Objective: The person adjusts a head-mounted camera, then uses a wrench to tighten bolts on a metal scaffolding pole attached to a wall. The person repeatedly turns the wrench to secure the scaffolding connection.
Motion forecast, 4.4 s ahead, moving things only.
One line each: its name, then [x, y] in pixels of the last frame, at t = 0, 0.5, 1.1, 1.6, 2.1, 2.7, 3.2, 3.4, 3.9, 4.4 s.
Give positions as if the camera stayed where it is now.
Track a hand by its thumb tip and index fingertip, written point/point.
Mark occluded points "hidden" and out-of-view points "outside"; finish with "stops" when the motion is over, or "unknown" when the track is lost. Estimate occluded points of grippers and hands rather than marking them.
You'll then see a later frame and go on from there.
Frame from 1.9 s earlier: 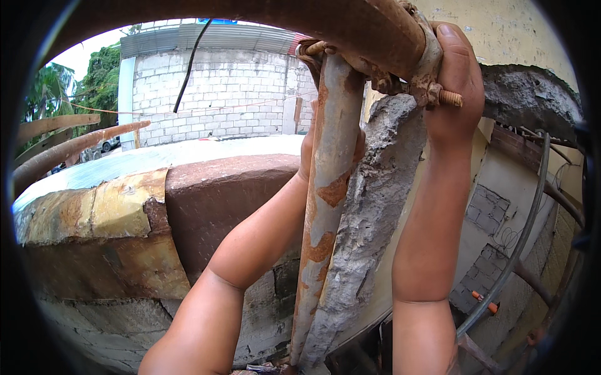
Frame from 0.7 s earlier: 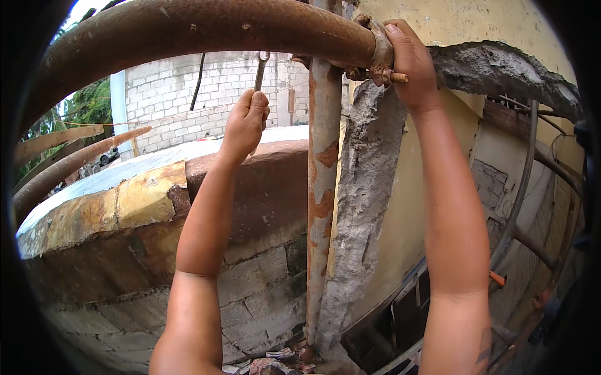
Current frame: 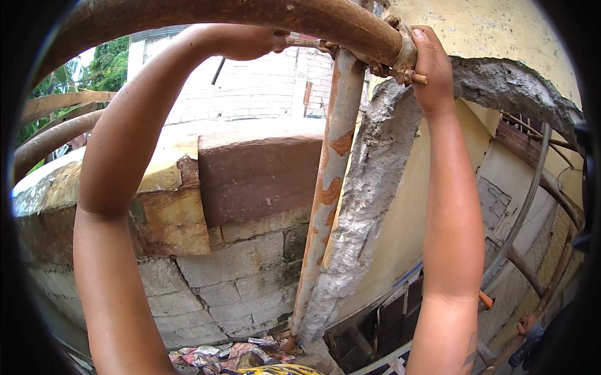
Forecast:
metal combination wrench: [291, 41] [286, 47] [290, 52] [286, 86] [307, 96] hidden hidden hidden hidden [332, 71]
left hand: [294, 41]/[285, 40] [286, 46]/[272, 49] [287, 48]/[271, 65] [289, 96]/[277, 112] [294, 100]/[323, 108] [350, 87]/[361, 102] [364, 83]/[365, 79] [355, 79]/[366, 82] [348, 85]/[363, 87] [345, 97]/[351, 83]

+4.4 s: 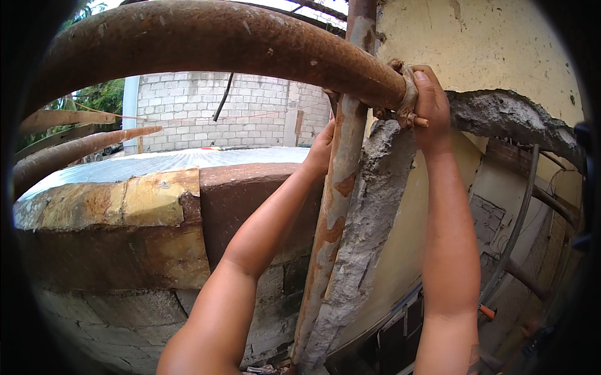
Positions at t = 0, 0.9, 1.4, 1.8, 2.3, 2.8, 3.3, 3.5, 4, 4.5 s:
metal combination wrench: [333, 108] [283, 72] [280, 93] [284, 110] [313, 162] [281, 115] [274, 89] [270, 95] [278, 95] [294, 129]
left hand: [347, 135]/[352, 120] [277, 74]/[269, 67] [280, 95]/[262, 103] [286, 112]/[266, 134] [317, 183]/[320, 173] [276, 118]/[265, 133] [268, 94]/[246, 96] [262, 102]/[246, 100] [273, 93]/[251, 111] [294, 145]/[284, 159]

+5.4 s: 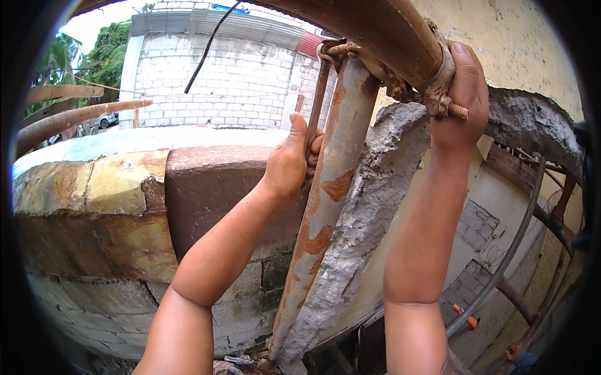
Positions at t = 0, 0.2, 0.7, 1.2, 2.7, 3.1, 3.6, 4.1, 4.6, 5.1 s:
metal combination wrench: [315, 117] [328, 98] [338, 71] hidden [256, 51] [258, 73] [263, 84] [250, 82] [260, 90] [278, 111]
left hand: [292, 109]/[322, 144] [309, 113]/[349, 133] [363, 119]/[372, 128] [371, 116]/[372, 124] [258, 48]/[226, 65] [256, 81]/[233, 89] [262, 95]/[240, 102] [263, 90]/[245, 104] [267, 102]/[249, 111] [267, 89]/[278, 131]
right hand: [441, 60]/[442, 40] [450, 54]/[442, 36] [467, 57]/[445, 49] [462, 52]/[438, 54] [455, 47]/[428, 44] [455, 47]/[428, 44] [455, 47]/[429, 47] [453, 45]/[428, 45] [454, 45]/[427, 42] [440, 55]/[447, 36]

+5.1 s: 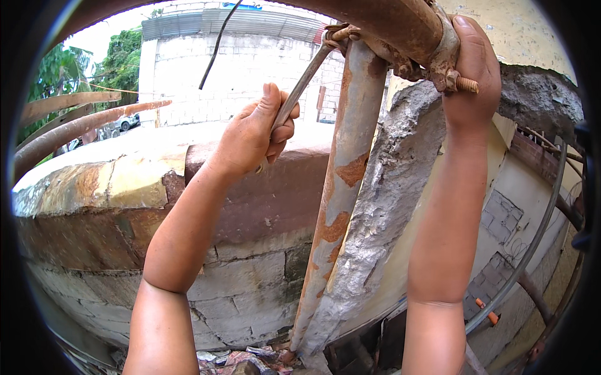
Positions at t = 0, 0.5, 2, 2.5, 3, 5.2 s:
metal combination wrench: [291, 101] [319, 98] hidden hidden hidden [300, 46]
left hand: [278, 81]/[293, 121] [298, 91]/[321, 131] [372, 76]/[376, 63] [364, 82]/[368, 106] [345, 76]/[369, 108] [301, 43]/[279, 58]
right hand: [447, 35]/[451, 15] [468, 33]/[450, 27] [456, 27]/[438, 34] [446, 27]/[431, 33] [449, 30]/[431, 33] [468, 32]/[443, 35]

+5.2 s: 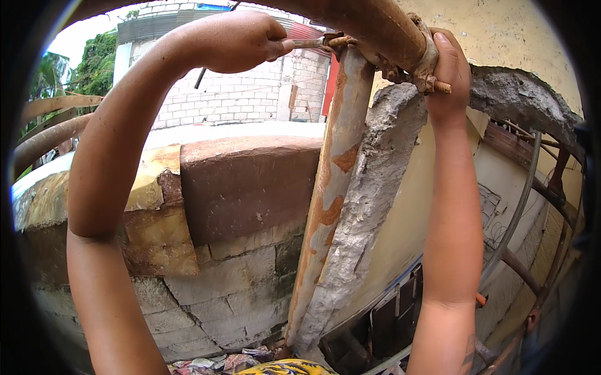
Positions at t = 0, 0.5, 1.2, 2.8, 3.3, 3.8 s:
metal combination wrench: [293, 44] [282, 44] [268, 48] hidden hidden [262, 84]
left hand: [295, 42]/[271, 55] [284, 49]/[260, 56] [276, 51]/[267, 44] unknown
right hand: [446, 37]/[423, 37] [448, 43]/[433, 33] [280, 76]/[247, 49] unknown

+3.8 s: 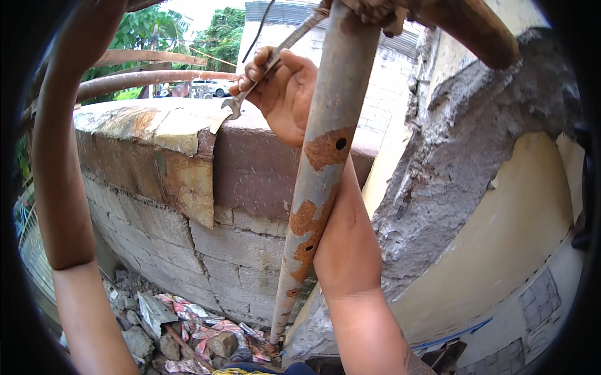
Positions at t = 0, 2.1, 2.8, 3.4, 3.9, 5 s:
metal combination wrench: [272, 60] [293, 59] [296, 78] [298, 85] [284, 73] [277, 35]
right hand: [289, 51]/[263, 62] [306, 59]/[279, 79] [304, 76]/[278, 78] [301, 72]/[302, 61] [303, 57]/[293, 47] [449, 42]/[360, 0]

